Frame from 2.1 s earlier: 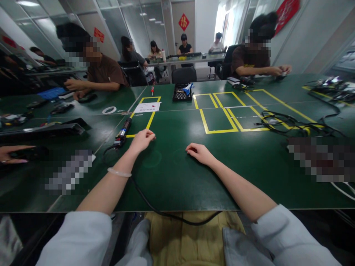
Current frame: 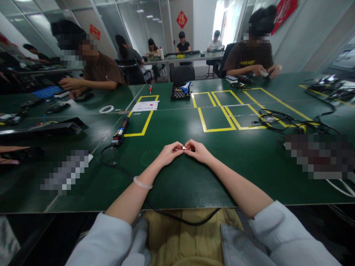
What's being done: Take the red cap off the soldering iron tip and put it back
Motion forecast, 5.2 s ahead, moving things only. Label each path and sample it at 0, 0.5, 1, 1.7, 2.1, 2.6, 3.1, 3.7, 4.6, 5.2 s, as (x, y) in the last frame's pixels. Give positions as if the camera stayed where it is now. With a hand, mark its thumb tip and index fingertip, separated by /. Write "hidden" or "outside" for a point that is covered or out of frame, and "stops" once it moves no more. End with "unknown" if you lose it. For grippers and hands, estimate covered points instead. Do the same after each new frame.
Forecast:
black corded soldering iron: (121, 130) (121, 130) (122, 129) (158, 133) (180, 136) (187, 134) (190, 132) (148, 130) (123, 128) (123, 128)
left hand: (184, 151)/(184, 150) (176, 146)/(177, 144) (124, 142)/(117, 136) (163, 147)/(158, 139) (182, 153)/(179, 139) (184, 153)/(180, 138) (185, 148)/(180, 136) (150, 142)/(144, 134) (132, 133)/(130, 134) (184, 149)/(185, 144)

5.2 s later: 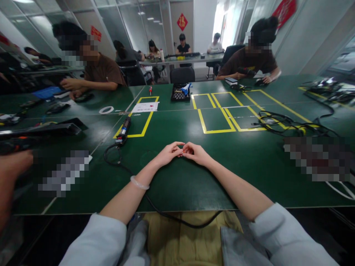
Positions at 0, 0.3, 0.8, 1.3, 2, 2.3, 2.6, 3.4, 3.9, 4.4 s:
black corded soldering iron: (124, 130) (124, 130) (124, 130) (124, 130) (124, 130) (124, 130) (123, 131) (152, 133) (179, 138) (182, 139)
left hand: (184, 151)/(185, 145) (183, 154)/(183, 150) (183, 151)/(183, 148) (183, 152)/(184, 150) (174, 144)/(175, 143) (141, 136)/(135, 128) (129, 141)/(122, 136) (159, 147)/(154, 139) (181, 156)/(178, 144) (183, 157)/(181, 144)

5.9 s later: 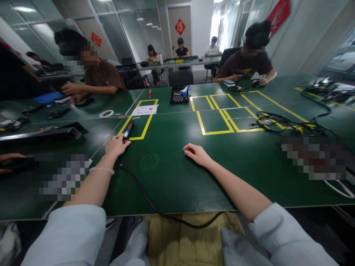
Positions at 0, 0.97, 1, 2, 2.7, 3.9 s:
black corded soldering iron: (127, 132) (125, 133) (125, 133) (125, 133) (125, 133) (152, 136)
left hand: (131, 141)/(125, 135) (182, 149)/(183, 141) (183, 150)/(183, 142) (184, 155)/(183, 152) (174, 146)/(175, 145) (156, 149)/(151, 141)

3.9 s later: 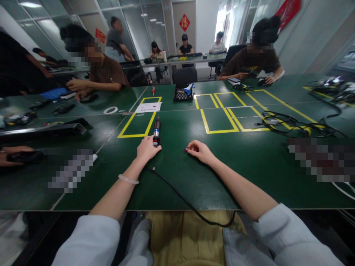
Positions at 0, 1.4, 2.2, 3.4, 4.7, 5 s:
black corded soldering iron: (156, 133) (184, 135) (146, 129) (127, 129) stops
left hand: (160, 146)/(155, 138) (189, 151)/(183, 138) (147, 141)/(141, 134) (181, 143)/(183, 141) (188, 150)/(188, 148) (186, 148)/(187, 147)

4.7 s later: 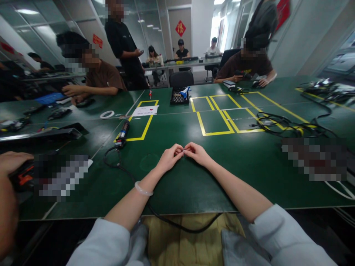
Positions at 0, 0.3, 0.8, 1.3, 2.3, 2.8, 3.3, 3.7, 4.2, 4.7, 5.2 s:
black corded soldering iron: (123, 134) (123, 134) (123, 132) (126, 135) (180, 141) (180, 138) (160, 133) (123, 131) (115, 135) stops
small red cap: (183, 151) (182, 151) (182, 152) (182, 151) (184, 152) hidden hidden hidden (118, 137) (185, 153) (182, 151)
left hand: (184, 153)/(184, 151) (182, 151)/(183, 150) (130, 143)/(120, 135) (134, 145)/(125, 140) (183, 158)/(179, 146) (185, 152)/(179, 140) (159, 148)/(155, 138) (126, 141)/(120, 136) (125, 136)/(122, 136) (187, 152)/(188, 143) (185, 153)/(187, 147)

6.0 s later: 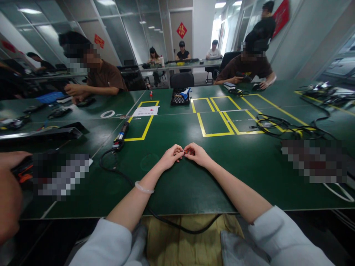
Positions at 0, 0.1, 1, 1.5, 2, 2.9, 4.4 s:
black corded soldering iron: (121, 135) (121, 135) (121, 135) (121, 135) (121, 135) (121, 134) (179, 141)
left hand: (185, 153)/(182, 152) (184, 153)/(183, 152) (185, 154)/(183, 152) (186, 155)/(184, 153) (184, 154)/(183, 152) (126, 146)/(122, 142) (185, 157)/(181, 145)

